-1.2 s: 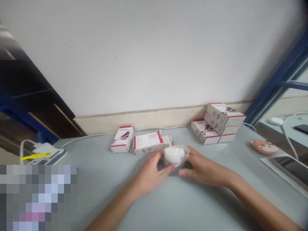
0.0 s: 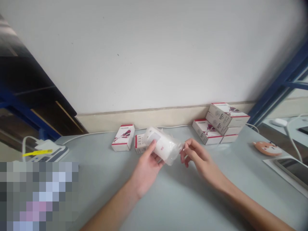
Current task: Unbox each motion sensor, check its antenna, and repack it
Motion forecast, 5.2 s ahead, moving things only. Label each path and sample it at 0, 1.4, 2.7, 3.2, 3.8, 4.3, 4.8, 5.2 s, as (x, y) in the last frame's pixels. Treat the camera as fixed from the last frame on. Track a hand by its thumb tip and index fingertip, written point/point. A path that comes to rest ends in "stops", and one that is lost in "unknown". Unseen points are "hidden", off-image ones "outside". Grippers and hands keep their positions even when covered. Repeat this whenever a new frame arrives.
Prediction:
white motion sensor in clear plastic bag: (161, 145) (161, 148) (169, 160) (166, 175) (164, 173) (192, 135) (190, 137) (183, 145)
red and white sensor box: (141, 143) (141, 143) (141, 143) (141, 143) (141, 143) (153, 140) (152, 147) (158, 152)
left hand: (156, 139)/(162, 136) (166, 148)/(164, 138) (180, 167)/(177, 147) (175, 162)/(178, 167) (168, 151)/(178, 158) (158, 145)/(156, 134) (156, 156)/(156, 141) (164, 163)/(161, 143)
right hand: (184, 146)/(185, 153) (179, 150)/(173, 144) (180, 153)/(177, 154) (181, 157)/(180, 164) (169, 191)/(159, 158) (194, 147)/(186, 151) (188, 147)/(183, 146) (184, 159)/(178, 146)

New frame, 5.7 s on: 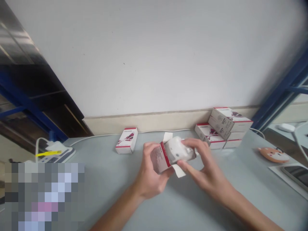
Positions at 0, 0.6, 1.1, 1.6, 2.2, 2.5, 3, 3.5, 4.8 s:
white motion sensor in clear plastic bag: (177, 150) (179, 159) (161, 151) (170, 155) hidden hidden hidden hidden hidden
red and white sensor box: (162, 158) (170, 165) (159, 153) (170, 165) (165, 169) (168, 167) (169, 165) (170, 166) (169, 168)
small white mounting plate: (182, 153) (182, 153) (182, 153) (185, 139) (164, 153) (168, 151) (170, 151) hidden hidden
small white swivel joint: (195, 153) (195, 153) (195, 153) (195, 153) (195, 153) (195, 153) (199, 151) (175, 150) hidden
left hand: (171, 168)/(159, 147) (171, 173)/(172, 150) (167, 157)/(159, 149) (170, 165)/(167, 152) (170, 167)/(163, 159) (169, 166)/(168, 154) (172, 167)/(167, 149) (174, 169)/(170, 152) (168, 165)/(172, 152)
right hand: (182, 162)/(183, 143) (184, 163)/(177, 150) (195, 153)/(191, 148) (193, 146)/(191, 143) (175, 149)/(171, 156) (185, 141)/(177, 138) (195, 151)/(194, 153) (177, 151)/(181, 155) (180, 161)/(185, 155)

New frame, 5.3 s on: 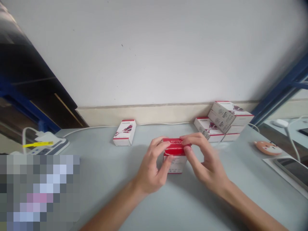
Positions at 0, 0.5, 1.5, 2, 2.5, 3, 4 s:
red and white sensor box: (175, 158) (173, 157) (135, 130) (137, 135) (143, 131) stops
red and white sensor box: (208, 129) (208, 129) (208, 129) (208, 129) (203, 126) (197, 131) (181, 146)
left hand: (169, 158)/(170, 143) (166, 156)/(173, 150) (126, 132)/(129, 127) (130, 133)/(131, 127) (158, 148)/(166, 146) (166, 155)/(174, 154) (173, 162)/(168, 136)
right hand: (187, 148)/(183, 148) (182, 161)/(180, 154) (136, 143)/(132, 137) (149, 140)/(142, 135) (202, 133)/(200, 126) (194, 135)/(201, 123) (190, 139)/(185, 129)

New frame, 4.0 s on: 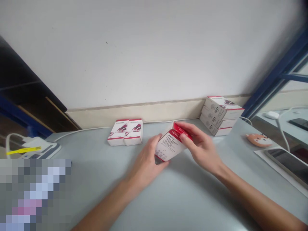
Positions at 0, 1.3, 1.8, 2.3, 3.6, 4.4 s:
red and white sensor box: (171, 144) (169, 145) (161, 141) (157, 136) (162, 147) (158, 149)
small white mounting plate: hidden hidden hidden hidden (164, 145) (174, 129)
left hand: (166, 160)/(160, 134) (167, 155)/(161, 138) (161, 150)/(156, 139) (158, 141)/(142, 126) (155, 148)/(147, 134) (148, 142)/(145, 131)
right hand: (180, 137)/(175, 126) (209, 123)/(227, 115) (214, 117)/(228, 112) (222, 118)/(256, 106) (174, 139)/(166, 138) (178, 128)/(178, 129)

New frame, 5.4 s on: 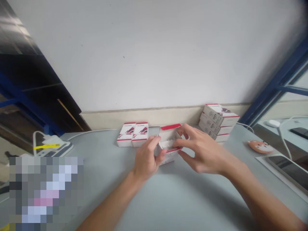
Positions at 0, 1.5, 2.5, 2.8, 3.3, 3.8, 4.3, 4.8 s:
red and white sensor box: (168, 149) (165, 141) (163, 141) (164, 141) (167, 144) (162, 154) (161, 154) (161, 158)
left hand: (164, 150)/(162, 137) (161, 147)/(163, 134) (166, 147)/(159, 134) (167, 147)/(164, 141) (169, 148)/(168, 137) (166, 144)/(162, 128) (165, 141)/(160, 129) (163, 137)/(160, 128)
right hand: (183, 151)/(174, 149) (174, 147)/(170, 145) (182, 137)/(180, 137) (179, 136)/(176, 138) (178, 139)/(178, 145) (186, 135)/(181, 137) (179, 141)/(176, 143) (187, 125)/(185, 132)

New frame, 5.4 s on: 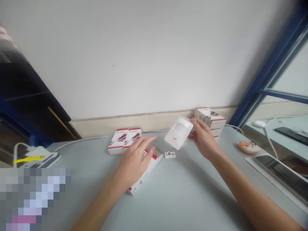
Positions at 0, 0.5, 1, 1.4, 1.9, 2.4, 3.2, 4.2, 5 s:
red and white sensor box: (147, 170) (138, 168) stops
white motion sensor with antenna: (179, 133) (175, 149) (174, 164) (174, 165) (168, 166) (169, 165) (188, 186) (185, 181) (185, 183)
clear plastic bag: (180, 131) (176, 144) (176, 152) (192, 127) (174, 140) stops
left hand: (152, 148)/(155, 140) (166, 154)/(172, 151) (178, 174)/(182, 160) (180, 171)/(178, 164) (159, 151)/(176, 156) (162, 152)/(179, 157) (180, 170)/(201, 189) (178, 170)/(196, 184) (176, 174)/(191, 177)
right hand: (190, 119)/(190, 126) (187, 124)/(187, 134) (184, 129)/(185, 138) (215, 111)/(213, 118) (186, 134)/(185, 131) (175, 133)/(170, 140) (236, 105)/(232, 107) (236, 105)/(237, 113) (232, 106)/(227, 111)

